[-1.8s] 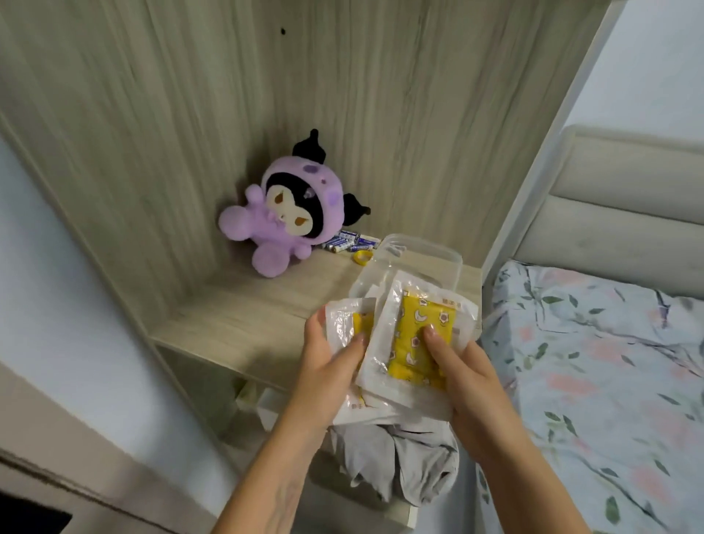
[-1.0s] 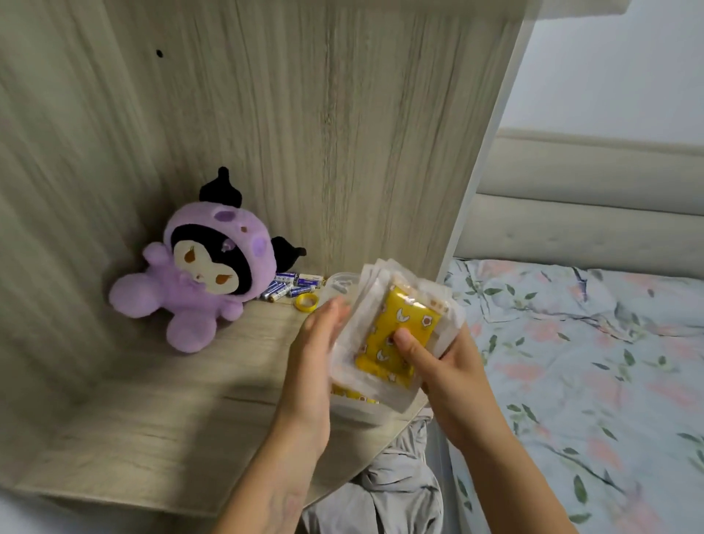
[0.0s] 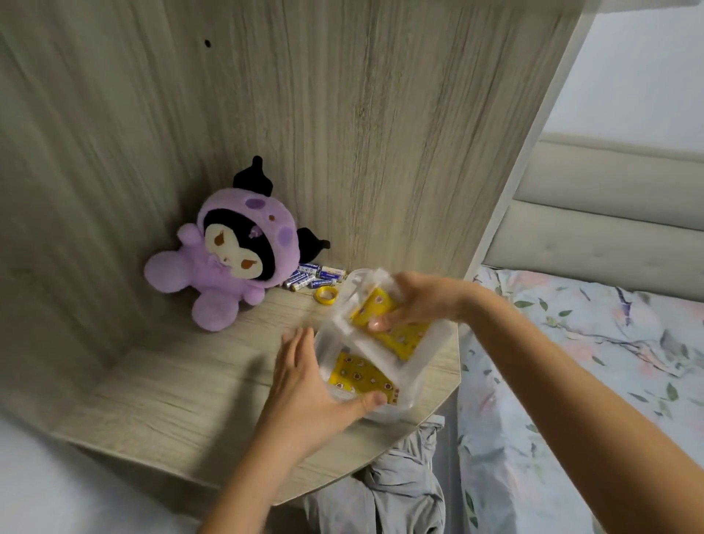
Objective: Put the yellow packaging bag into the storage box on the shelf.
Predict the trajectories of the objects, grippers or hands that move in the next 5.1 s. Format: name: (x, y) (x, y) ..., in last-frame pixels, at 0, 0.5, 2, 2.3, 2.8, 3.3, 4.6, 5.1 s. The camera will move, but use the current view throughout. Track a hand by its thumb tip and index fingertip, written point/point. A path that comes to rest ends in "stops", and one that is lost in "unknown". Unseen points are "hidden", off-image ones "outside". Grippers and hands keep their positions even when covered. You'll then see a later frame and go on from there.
stack of yellow packaging bags: (387, 323) (362, 361) hidden hidden hidden hidden hidden hidden
left hand: (383, 394)/(306, 319) (393, 411)/(313, 320) outside unknown
right hand: (369, 330)/(378, 315) (337, 327)/(338, 339) outside unknown

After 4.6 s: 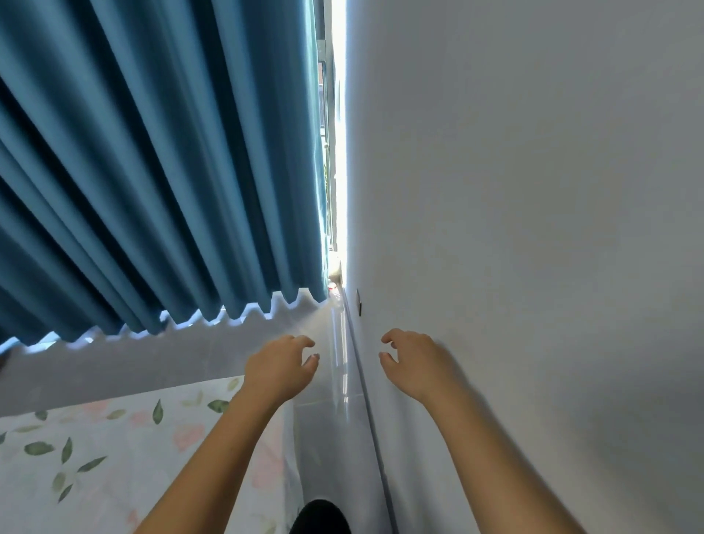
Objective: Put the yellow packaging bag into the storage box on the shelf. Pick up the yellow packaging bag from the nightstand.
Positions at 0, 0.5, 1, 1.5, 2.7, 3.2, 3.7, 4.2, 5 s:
left hand: (317, 348)/(313, 336) (259, 248)/(260, 246) (236, 214)/(236, 215) (197, 193)/(194, 196) outside outside outside outside outside
right hand: (384, 348)/(382, 333) (311, 241)/(312, 238) (276, 197)/(278, 196) (236, 166)/(236, 166) outside outside outside outside outside

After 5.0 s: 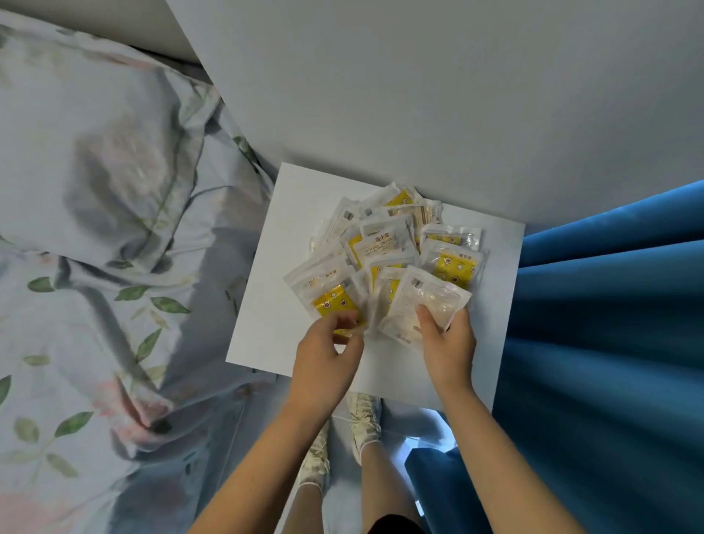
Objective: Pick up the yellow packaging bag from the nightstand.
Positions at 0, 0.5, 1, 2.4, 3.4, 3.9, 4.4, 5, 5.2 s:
bunch of yellow packaging bags: (425, 307) (332, 352) (314, 352) (288, 352) (269, 374) hidden hidden hidden hidden
bunch of yellow packaging bags: hidden hidden hidden (392, 290) (392, 324) hidden hidden hidden hidden
left hand: (361, 328)/(362, 313) (338, 334)/(327, 322) (306, 351)/(332, 335) (284, 346)/(287, 341) (262, 370)/(269, 362) unknown
right hand: (421, 307)/(436, 295) (396, 312)/(427, 303) (417, 316)/(424, 305) (328, 327)/(366, 291) (394, 325)/(413, 319) unknown

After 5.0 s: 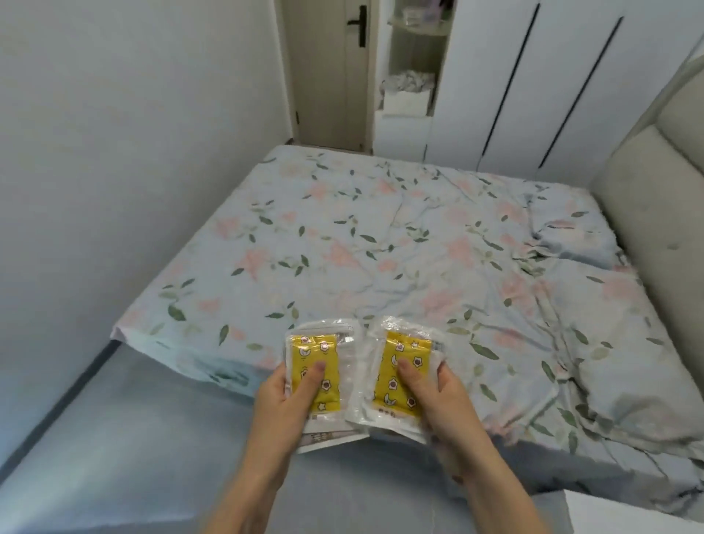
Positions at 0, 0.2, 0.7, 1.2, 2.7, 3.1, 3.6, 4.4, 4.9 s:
bunch of yellow packaging bags: (321, 377) (137, 358) outside outside (95, 57) (148, 38) (197, 17) (271, 5) (310, 5)
bunch of yellow packaging bags: (401, 374) (239, 339) (34, 280) (6, 198) (138, 65) (177, 41) (222, 27) (289, 7) (318, 2)
left hand: (323, 365)/(330, 362) (126, 347)/(144, 342) outside outside (97, 54)/(94, 50) (150, 34)/(150, 32) (199, 14)/(199, 13) (273, 2)/(273, 0) (312, 3)/(313, 2)
right hand: (398, 366)/(395, 351) (221, 334)/(236, 330) (11, 277)/(37, 279) outside/(5, 197) (132, 60)/(142, 66) (170, 34)/(182, 43) (218, 22)/(225, 28) (288, 4)/(290, 6) outside/(320, 0)

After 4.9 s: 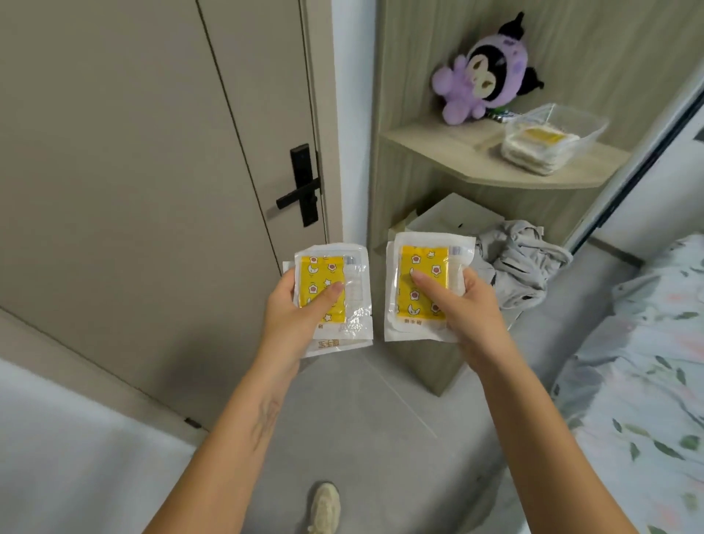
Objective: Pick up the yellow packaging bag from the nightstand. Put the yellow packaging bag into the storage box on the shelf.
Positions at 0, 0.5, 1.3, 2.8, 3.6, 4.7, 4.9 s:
bunch of yellow packaging bags: (331, 294) (395, 217) (573, 117) hidden hidden hidden hidden
bunch of yellow packaging bags: (426, 284) (437, 136) (654, 19) (613, 20) (568, 98) (576, 60) (576, 60)
left hand: (339, 283)/(328, 270) (403, 208)/(398, 199) (581, 114)/(569, 122) (553, 112)/(557, 111) (544, 129)/(545, 140) (553, 124)/(554, 127) (604, 122)/(607, 126)
right hand: (414, 273)/(416, 269) (457, 197)/(459, 201) (622, 110)/(603, 116) (583, 87)/(593, 85) (547, 134)/(549, 144) (602, 110)/(593, 115) (685, 125)/(682, 128)

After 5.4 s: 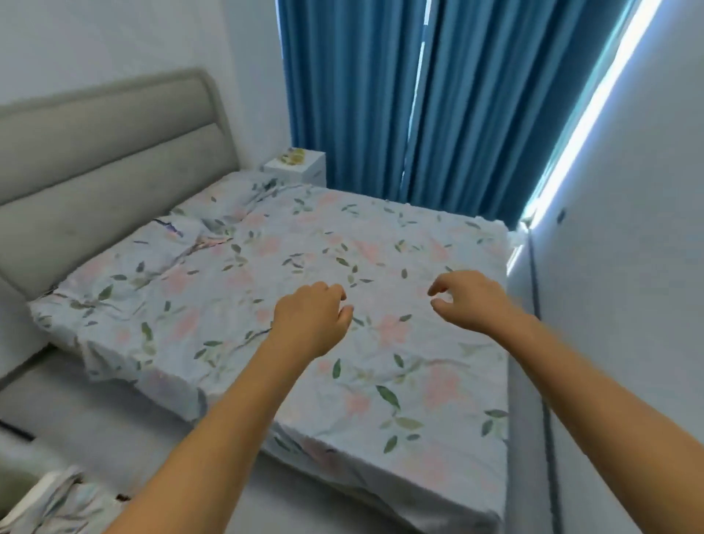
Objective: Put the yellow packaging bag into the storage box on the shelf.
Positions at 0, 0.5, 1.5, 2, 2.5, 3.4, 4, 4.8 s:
left hand: (351, 297)/(342, 288) (598, 319)/(587, 306) (592, 199)/(587, 200) (603, 169)/(598, 171) (558, 142)/(555, 145) (523, 111)/(520, 114) (483, 104)/(479, 107) (419, 101)/(413, 105)
right hand: (432, 300)/(427, 291) outside (669, 210)/(659, 205) (639, 171)/(633, 169) (597, 144)/(593, 145) (551, 113)/(546, 114) (503, 99)/(498, 101) (422, 90)/(415, 90)

